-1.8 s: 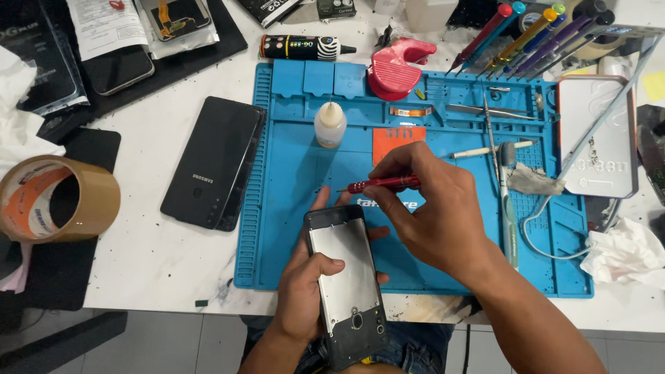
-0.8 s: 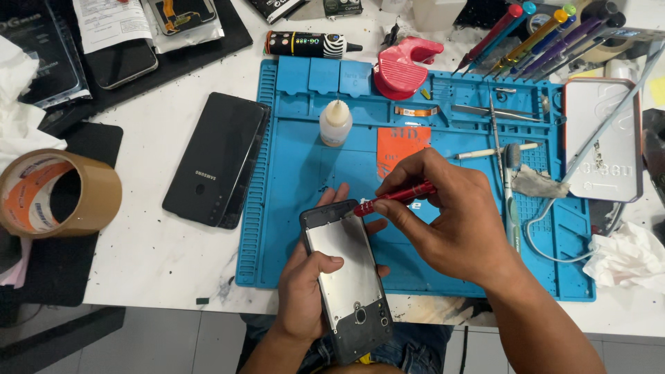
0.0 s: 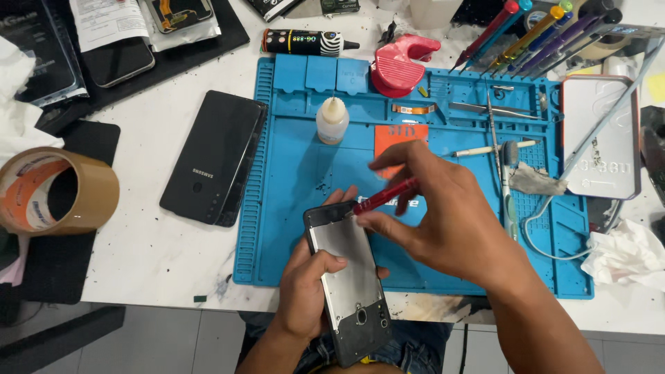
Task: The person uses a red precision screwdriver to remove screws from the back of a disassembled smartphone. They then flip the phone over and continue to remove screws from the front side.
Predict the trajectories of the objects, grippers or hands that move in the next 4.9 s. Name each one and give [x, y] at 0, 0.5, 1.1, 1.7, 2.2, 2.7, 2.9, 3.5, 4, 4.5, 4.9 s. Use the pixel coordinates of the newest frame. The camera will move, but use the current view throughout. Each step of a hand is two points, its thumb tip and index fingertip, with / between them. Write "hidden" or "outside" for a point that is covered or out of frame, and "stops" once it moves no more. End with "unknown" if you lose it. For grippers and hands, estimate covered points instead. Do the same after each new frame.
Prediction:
red precision screwdriver: [391, 193] [393, 196] [399, 191] [405, 194] [399, 195] [395, 177] [387, 180] [405, 185] [399, 186] [401, 193] [396, 187]
left hand: [342, 260]/[344, 190] [343, 259]/[346, 190] [342, 258]/[346, 189] [345, 258]/[347, 190] [345, 259]/[346, 189] [343, 260]/[330, 182] [342, 261]/[333, 184] [330, 255]/[336, 191] [329, 257]/[338, 192] [337, 256]/[340, 192] [341, 258]/[347, 192]
right hand: [358, 220]/[374, 170] [376, 213]/[385, 187] [362, 209]/[394, 182] [376, 197]/[398, 198] [372, 210]/[391, 192] [368, 184]/[385, 170] [365, 188]/[376, 175] [386, 194]/[402, 180] [380, 197]/[390, 185] [383, 201]/[392, 195] [370, 210]/[374, 178]

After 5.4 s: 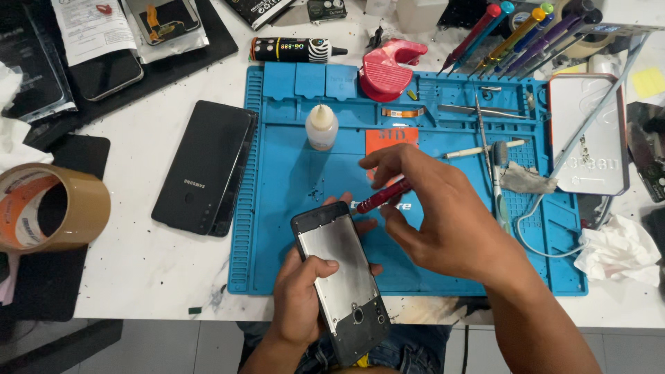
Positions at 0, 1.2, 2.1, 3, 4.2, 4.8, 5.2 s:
red precision screwdriver: [389, 193] [392, 199] [388, 182] [440, 207] stops
black smartphone with exposed silver back plate: [341, 282] [341, 283] [340, 284] [349, 302] [345, 305] [351, 311] [339, 304]
left hand: [334, 263]/[337, 198] [336, 265]/[335, 197] [334, 267]/[325, 192] [348, 287]/[381, 238] [349, 297]/[362, 233] [387, 323]/[346, 236] [365, 332]/[333, 235]
right hand: [387, 205]/[383, 189] [394, 210]/[389, 204] [373, 190]/[379, 178] [400, 243]/[403, 235] [343, 242]/[345, 222] [361, 281]/[393, 253] [364, 279]/[384, 255]

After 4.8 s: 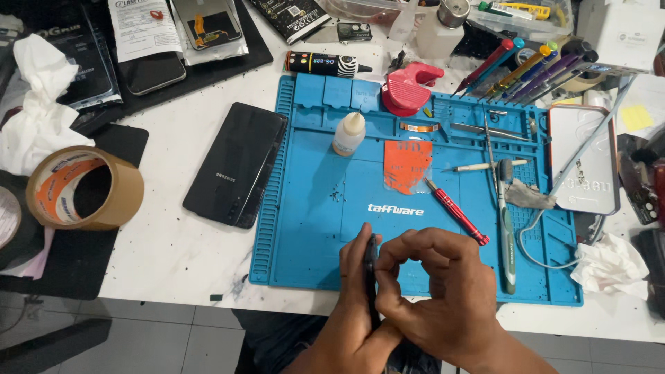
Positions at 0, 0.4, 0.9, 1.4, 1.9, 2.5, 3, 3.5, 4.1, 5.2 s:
black smartphone with exposed silver back plate: [371, 296] [361, 289] [273, 291] [263, 290] [270, 275] [278, 271] [291, 258] [299, 242] [449, 200] [377, 284]
left hand: [404, 309]/[368, 228] [383, 316]/[358, 225] [268, 288]/[255, 211] [252, 278]/[248, 207] [216, 237]/[261, 193] [217, 232]/[273, 188] [232, 226]/[287, 174] [237, 219]/[279, 164] [319, 190]/[356, 162] [295, 214]/[323, 159]
right hand: [383, 268]/[417, 240] [387, 264]/[410, 240] [353, 196]/[343, 176] [342, 197]/[338, 192] [337, 234]/[325, 221] [346, 199]/[338, 193] [346, 293]/[352, 282] [390, 291]/[371, 252] [431, 230]/[449, 216] [380, 277]/[376, 267]

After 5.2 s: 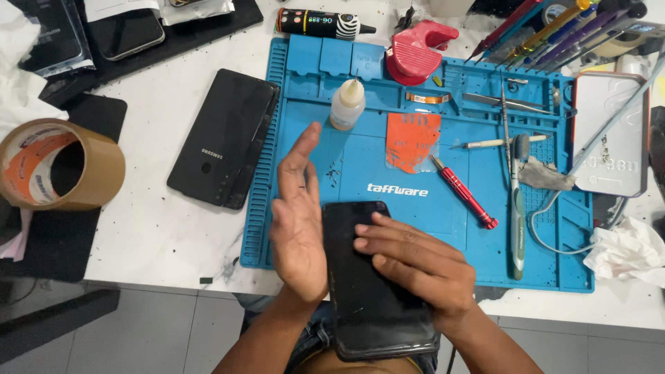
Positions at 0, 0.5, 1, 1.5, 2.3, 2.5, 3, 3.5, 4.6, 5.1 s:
red precision screwdriver: [464, 193] [464, 193] hidden hidden [466, 209] [433, 254] [396, 256] [392, 255] [395, 247] [411, 236]
black smartphone with exposed silver back plate: [374, 278] [376, 284] [417, 177] [366, 192] [310, 180] [302, 182] [293, 182] stops
left hand: [279, 203]/[314, 137] [269, 210]/[314, 135] [364, 255]/[376, 186] [351, 211]/[357, 172] [317, 199]/[314, 142] [312, 199]/[301, 147] [308, 203]/[290, 150] [313, 204]/[294, 152] [312, 206]/[289, 155] [309, 204]/[289, 153]
right hand: [377, 270]/[373, 260] [380, 286]/[371, 270] [416, 191]/[415, 152] [390, 194]/[403, 148] [474, 214]/[469, 213] [450, 264]/[449, 255] [410, 263]/[402, 253] [409, 263]/[396, 260] [401, 257]/[406, 256] [399, 247]/[420, 227]

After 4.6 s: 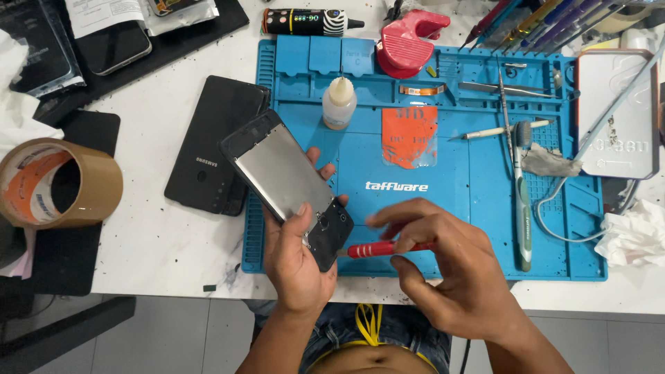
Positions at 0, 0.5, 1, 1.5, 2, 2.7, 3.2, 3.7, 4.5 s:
red precision screwdriver: [391, 248] [408, 236] [438, 185] [433, 197] stops
black smartphone with exposed silver back plate: [289, 188] [290, 187] [288, 197] [308, 205] [315, 205] [317, 200] [318, 199] [317, 203] [357, 221]
left hand: [307, 209]/[283, 158] [305, 207]/[283, 157] [264, 206]/[279, 161] [320, 201]/[293, 169] [339, 205]/[294, 179] [354, 204]/[304, 177] [349, 205]/[304, 173] [365, 234]/[313, 190] [393, 261]/[334, 206]
right hand: [399, 257]/[403, 257] [397, 248]/[418, 226] [442, 189]/[448, 190] [377, 270]/[377, 270] [384, 257]/[384, 265] [395, 257]/[397, 263] [393, 246]/[393, 254] [374, 227]/[363, 204] [425, 194]/[413, 178]

